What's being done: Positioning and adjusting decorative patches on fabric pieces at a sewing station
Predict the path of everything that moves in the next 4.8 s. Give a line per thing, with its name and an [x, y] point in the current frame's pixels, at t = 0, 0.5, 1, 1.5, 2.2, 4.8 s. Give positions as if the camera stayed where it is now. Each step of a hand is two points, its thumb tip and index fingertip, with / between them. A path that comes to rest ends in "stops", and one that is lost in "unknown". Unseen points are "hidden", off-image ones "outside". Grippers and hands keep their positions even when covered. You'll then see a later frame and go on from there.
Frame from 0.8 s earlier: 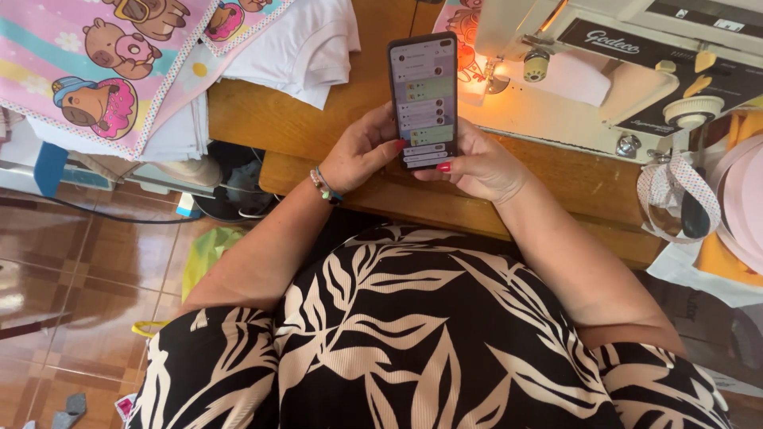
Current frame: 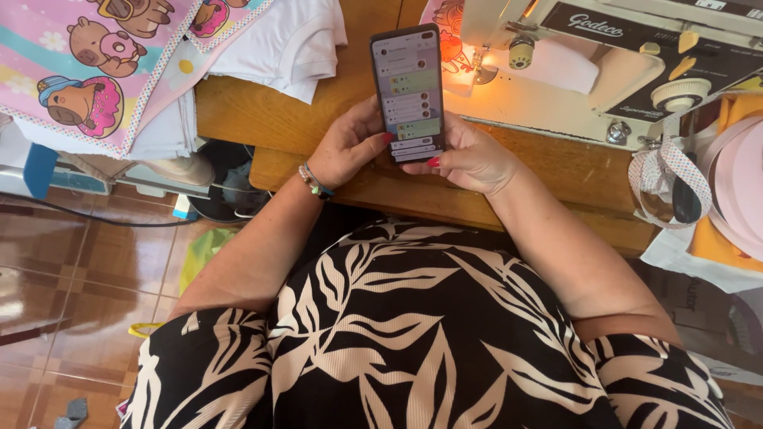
black smartphone: [409, 93] [409, 94] [410, 95] [410, 95] [409, 96] [297, 86]
left hand: [394, 136]/[403, 82] [395, 137]/[403, 83] [394, 139]/[402, 85] [395, 139]/[403, 84] [395, 138]/[402, 84] [328, 139]/[257, 64]

